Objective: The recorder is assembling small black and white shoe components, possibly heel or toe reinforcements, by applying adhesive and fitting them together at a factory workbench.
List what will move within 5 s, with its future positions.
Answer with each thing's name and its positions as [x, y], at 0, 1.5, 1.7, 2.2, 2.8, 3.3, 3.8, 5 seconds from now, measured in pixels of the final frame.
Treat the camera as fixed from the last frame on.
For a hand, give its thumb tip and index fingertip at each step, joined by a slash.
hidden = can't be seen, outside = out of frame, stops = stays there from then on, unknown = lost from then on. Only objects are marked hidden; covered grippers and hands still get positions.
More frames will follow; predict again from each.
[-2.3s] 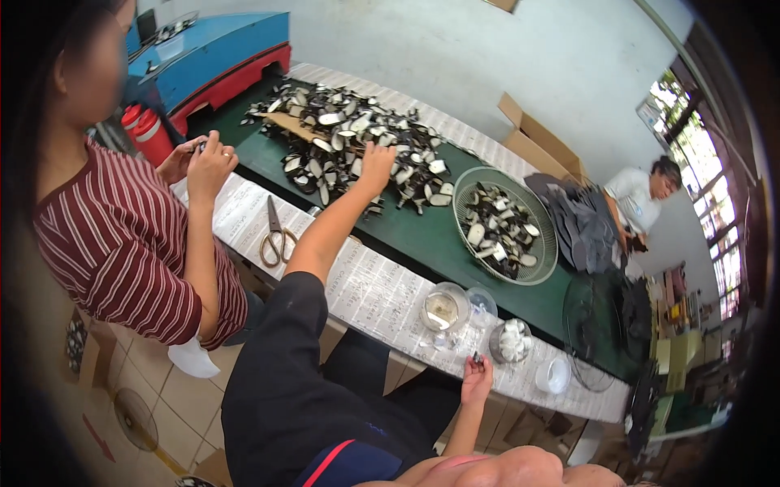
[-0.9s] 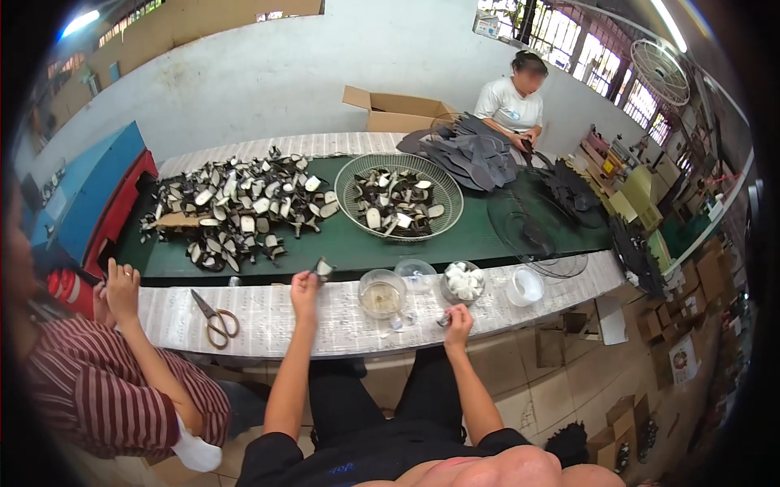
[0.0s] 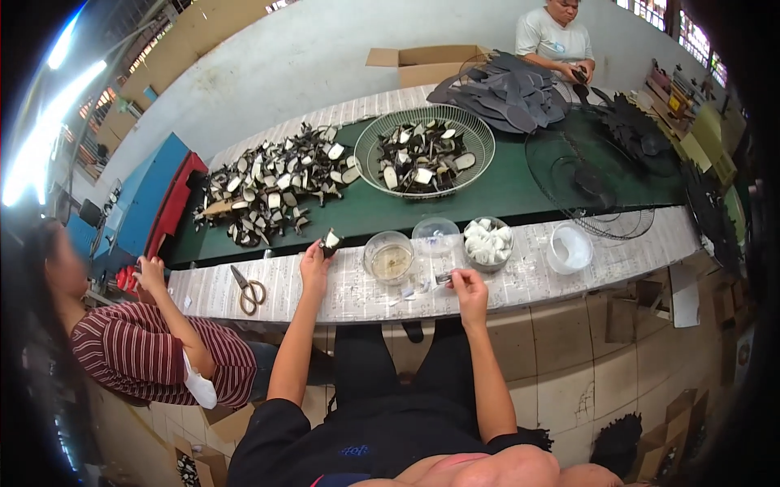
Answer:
metal clip with white cotton pad: [445, 279] [454, 265] [452, 265] [447, 268] [451, 272] [466, 287] [367, 330] [402, 327]
black and white shoe heel: [330, 242] [334, 231] [329, 230] [327, 236] [333, 243] [339, 278] [356, 323] [381, 325]
left hand: [318, 247]/[321, 240] [320, 236]/[328, 229] [318, 237]/[323, 230] [316, 241]/[321, 228] [320, 244]/[329, 237] [323, 284]/[336, 271] [345, 334]/[360, 311] [368, 332]/[382, 320]
right hand: [456, 275]/[453, 274] [464, 261]/[462, 267] [463, 260]/[461, 267] [460, 262]/[459, 271] [465, 266]/[463, 274] [477, 279]/[472, 279] [381, 340]/[381, 332] [407, 339]/[413, 335]

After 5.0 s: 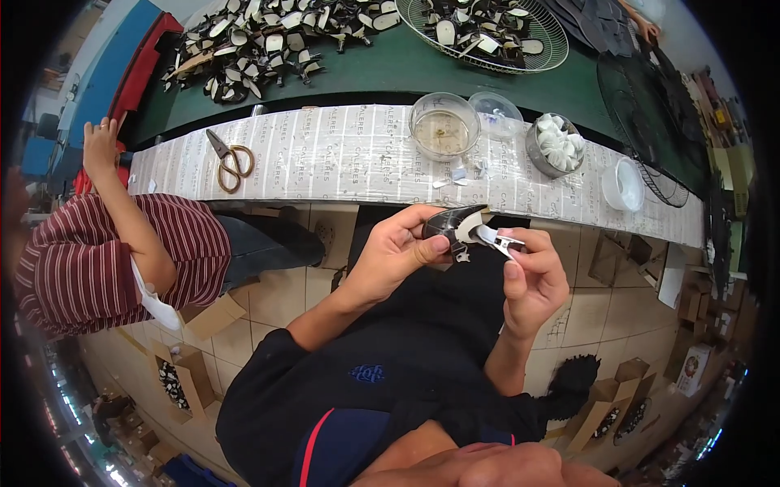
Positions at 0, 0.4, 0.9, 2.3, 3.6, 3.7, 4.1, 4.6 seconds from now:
metal clip with white cotton pad: [498, 241] [484, 240] [495, 223] [525, 227] [495, 222] [505, 219] [529, 236] [503, 231]
right hand: [504, 259]/[513, 254] [485, 259]/[496, 255] [495, 242]/[505, 240] [525, 250]/[535, 247] [497, 240]/[507, 238] [508, 239]/[516, 235] [533, 256]/[544, 257] [507, 252]/[520, 246]

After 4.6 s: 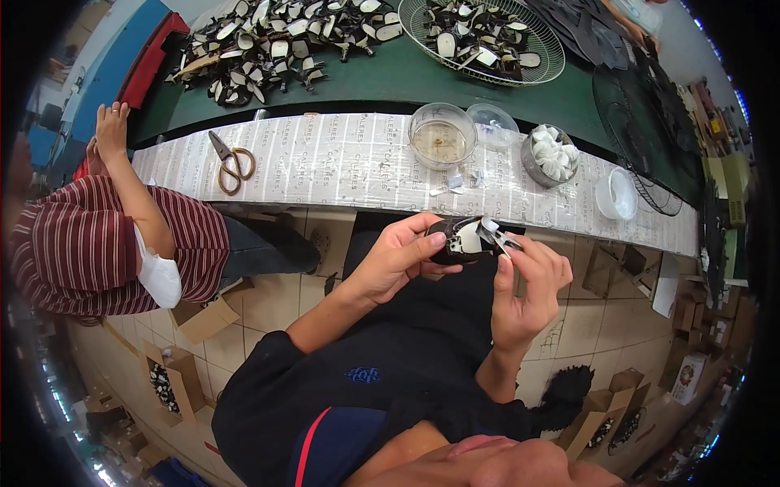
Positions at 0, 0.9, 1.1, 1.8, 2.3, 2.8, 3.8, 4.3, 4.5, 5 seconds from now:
metal clip with white cotton pad: [497, 235] [506, 236] [484, 242] [492, 242] [496, 239] [495, 239] [491, 240] [469, 239] [481, 237] [495, 236]
right hand: [501, 255]/[513, 249] [516, 253]/[523, 249] [494, 258]/[502, 253] [498, 258]/[508, 251] [501, 255]/[512, 250] [499, 255]/[509, 248] [499, 255]/[508, 248] [478, 254]/[488, 247] [487, 251]/[497, 244] [499, 249]/[509, 244]

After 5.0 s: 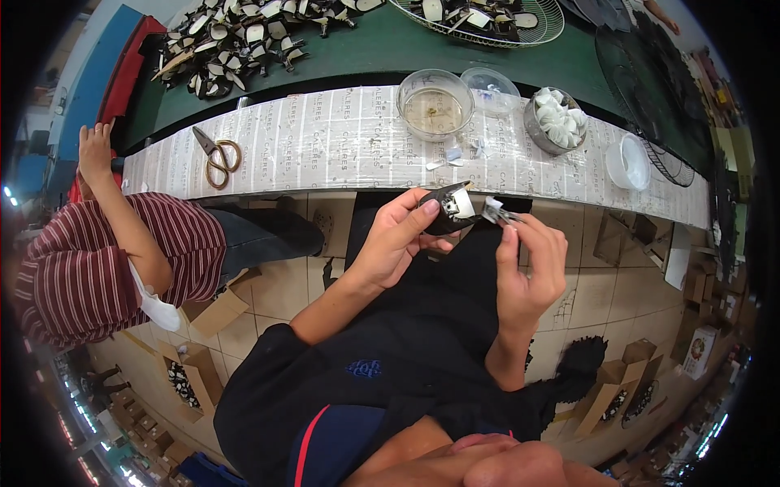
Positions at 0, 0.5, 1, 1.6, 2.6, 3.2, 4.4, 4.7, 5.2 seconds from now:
metal clip with white cotton pad: [500, 214] [477, 229] [513, 257] [511, 234] [520, 224] [464, 226] [472, 245] [482, 226] [470, 230]
black and white shoe heel: [450, 209] [459, 224] [481, 144] hidden hidden hidden hidden hidden hidden
black and white shoe heel: hidden hidden hidden hidden [316, 78] [424, 207] [442, 224] [449, 227] [452, 226]
left hand: [431, 203]/[450, 196] [447, 227]/[458, 200] [476, 160]/[478, 125] [312, 43]/[292, 21] [298, 73]/[319, 68] [411, 224]/[429, 204] [430, 236]/[445, 221] [440, 234]/[453, 228] unknown
right hand: [505, 229]/[516, 224] [484, 248]/[496, 241] [536, 264]/[540, 262] [533, 241]/[534, 241] [539, 233]/[538, 230] [483, 238]/[486, 230] [488, 254]/[491, 247] [491, 248]/[496, 241] [480, 248]/[486, 239]

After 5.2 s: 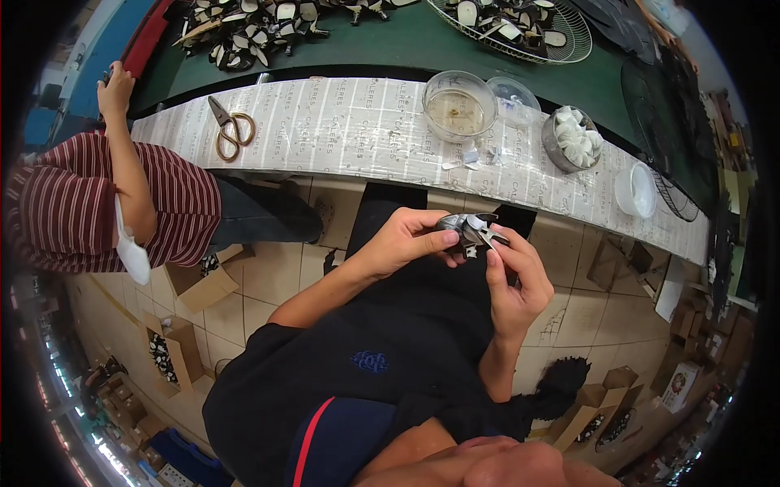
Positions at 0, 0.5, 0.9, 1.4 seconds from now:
metal clip with white cotton pad: [483, 233] [505, 221] [524, 225] [485, 227]
right hand: [490, 252]/[497, 243] [505, 240]/[512, 236] [530, 248]/[534, 241] [486, 248]/[496, 240]

